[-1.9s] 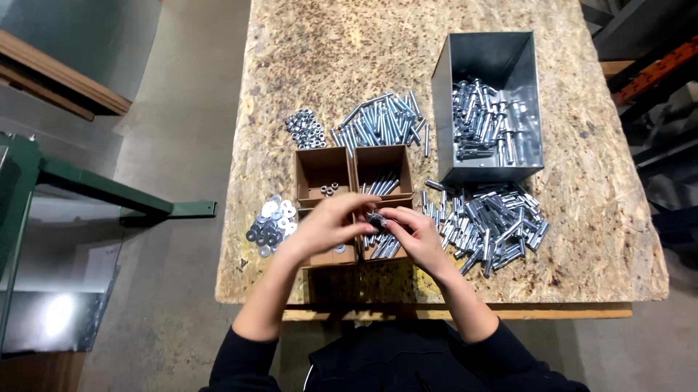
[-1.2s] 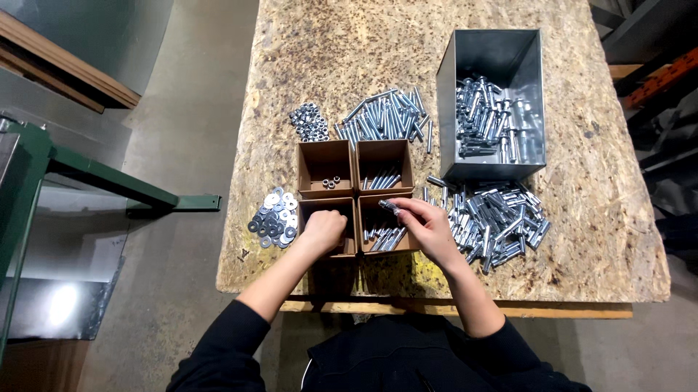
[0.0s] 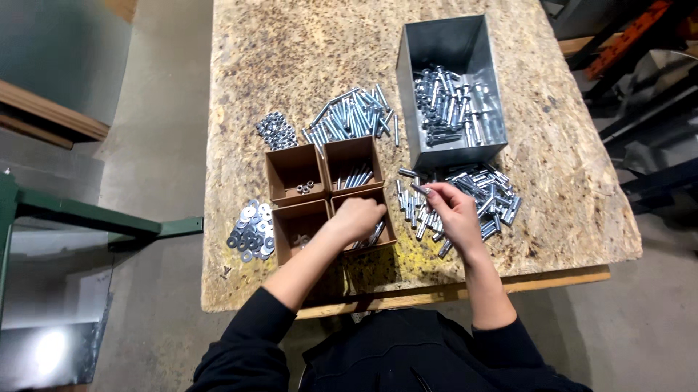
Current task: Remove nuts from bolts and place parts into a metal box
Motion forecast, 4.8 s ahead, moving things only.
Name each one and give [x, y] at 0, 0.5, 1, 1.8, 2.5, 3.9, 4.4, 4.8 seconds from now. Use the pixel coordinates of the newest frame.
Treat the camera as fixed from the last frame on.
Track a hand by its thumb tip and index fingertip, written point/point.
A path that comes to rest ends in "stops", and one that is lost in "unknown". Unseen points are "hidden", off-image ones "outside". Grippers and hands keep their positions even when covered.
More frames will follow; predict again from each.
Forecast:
silver steel bolt: [422, 191] [396, 196] [348, 158] hidden hidden hidden hidden hidden
left hand: [370, 217]/[376, 216] [381, 202]/[380, 182] [350, 142]/[347, 140] [356, 171]/[354, 168] unknown
right hand: [427, 192]/[421, 188] [406, 199]/[397, 191] [408, 188]/[407, 166] [472, 116]/[474, 106] [456, 109]/[464, 109] [348, 245]/[336, 239] [353, 238]/[341, 234] [345, 240]/[335, 233]

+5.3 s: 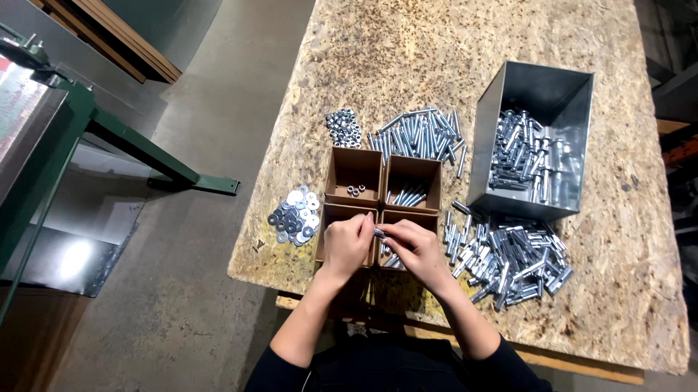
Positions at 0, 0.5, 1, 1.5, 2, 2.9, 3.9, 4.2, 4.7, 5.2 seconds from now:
silver steel bolt: [381, 234] [387, 207] [393, 207] [412, 207] [392, 227] [423, 232] [482, 247] [483, 249] [444, 233] hidden
left hand: [373, 218]/[366, 232] [379, 201]/[381, 197] [356, 172]/[350, 194] [365, 194]/[361, 190] [391, 235]/[398, 216] [352, 237]/[354, 236] [414, 230]/[408, 229] [418, 246]/[414, 244] [442, 233]/[446, 225] [424, 178]/[416, 174]
right hand: [384, 238]/[377, 227] [390, 214]/[382, 202] [396, 216]/[391, 204] [413, 215]/[411, 202] [393, 231]/[389, 218] [427, 237]/[423, 224] [486, 253]/[480, 243] [488, 255]/[483, 244] [450, 242]/[452, 227] [503, 247]/[512, 227]

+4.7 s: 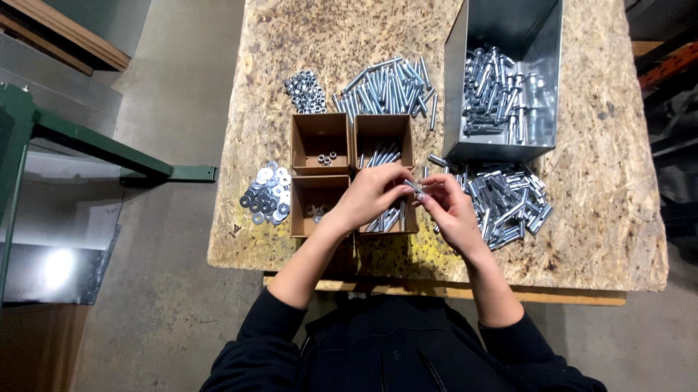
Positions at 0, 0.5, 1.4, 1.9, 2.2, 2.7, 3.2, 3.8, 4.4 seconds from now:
silver steel bolt: hidden hidden hidden hidden [493, 108] [450, 142] [359, 206] [349, 212] [348, 202]
left hand: [412, 188]/[415, 179] [393, 134]/[385, 130] [349, 182]/[350, 179] [312, 185]/[315, 184] [325, 173]/[329, 174] [366, 169]/[371, 154] [348, 209]/[354, 198] [331, 201]/[337, 206] [339, 195]/[339, 197]
right hand: [423, 197]/[422, 180] [478, 193]/[485, 172] [490, 129]/[486, 122] [480, 141]/[481, 134] [489, 118]/[492, 112] [459, 150]/[453, 141] [367, 209]/[355, 200] [359, 214]/[347, 208] [352, 205]/[342, 197]

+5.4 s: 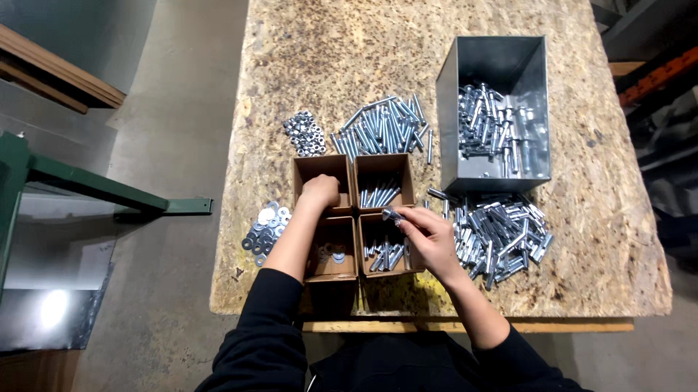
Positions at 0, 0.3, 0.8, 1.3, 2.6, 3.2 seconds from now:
silver steel bolt: [394, 217] [384, 222] [366, 244] [402, 250] [443, 246] [392, 188]
left hand: [336, 195]/[336, 190] [356, 197]/[359, 188] [344, 251]/[344, 233] [333, 255]/[333, 252] [397, 244]/[398, 235] [391, 173]/[395, 170]
right hand: [398, 221]/[392, 210] [390, 229]/[383, 218] [372, 252]/[363, 240] [411, 255]/[403, 244] [452, 246]/[443, 247] [440, 241]/[438, 220]

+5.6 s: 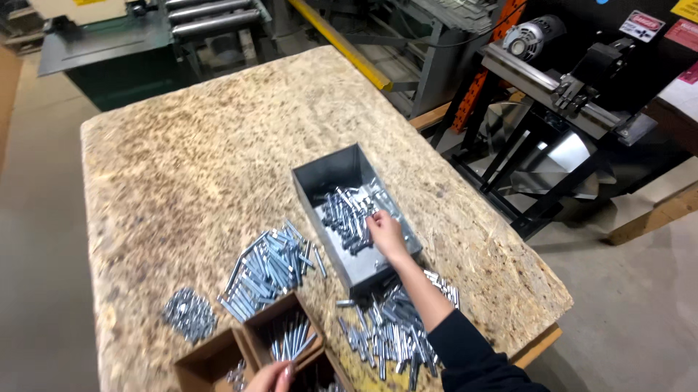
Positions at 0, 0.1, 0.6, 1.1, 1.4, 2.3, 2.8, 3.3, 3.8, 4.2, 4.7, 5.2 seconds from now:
silver steel bolt: hidden [370, 234] [312, 361] outside outside outside outside [245, 375] [254, 363] outside outside outside
left hand: [287, 372]/[292, 363] [279, 374]/[284, 366] outside outside outside outside outside [206, 369]/outside [246, 367]/[244, 365] outside outside outside
right hand: [367, 220]/[372, 226] [369, 227]/[371, 233] [322, 363]/[314, 357] outside outside outside outside [255, 379]/[238, 373] [264, 369]/[251, 361] outside/[248, 388] outside outside

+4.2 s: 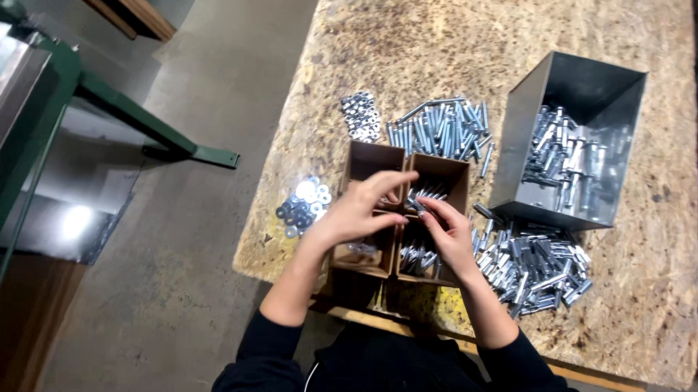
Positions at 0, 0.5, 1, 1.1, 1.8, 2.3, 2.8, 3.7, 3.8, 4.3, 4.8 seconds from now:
silver steel bolt: [418, 207] [399, 237] [451, 271] [437, 279] [505, 278] [481, 267] hidden hidden hidden hidden hidden
left hand: [400, 215]/[410, 175] [375, 234]/[380, 221] [386, 255]/[383, 243] [417, 272]/[419, 253] [426, 233]/[425, 230] [429, 255]/[431, 241] [376, 244]/[380, 235] [427, 238]/[431, 238] [437, 239]/[441, 239] [475, 230]/[478, 227] [485, 218]/[486, 216]
right hand: [423, 212]/[418, 199] [403, 247]/[398, 232] [459, 276]/[452, 260] [447, 284]/[437, 271] [508, 281]/[496, 285] [489, 276]/[485, 262] [432, 197]/[429, 196] [479, 222]/[478, 217] [506, 223]/[505, 218] [566, 200]/[567, 203] [551, 197]/[541, 198]

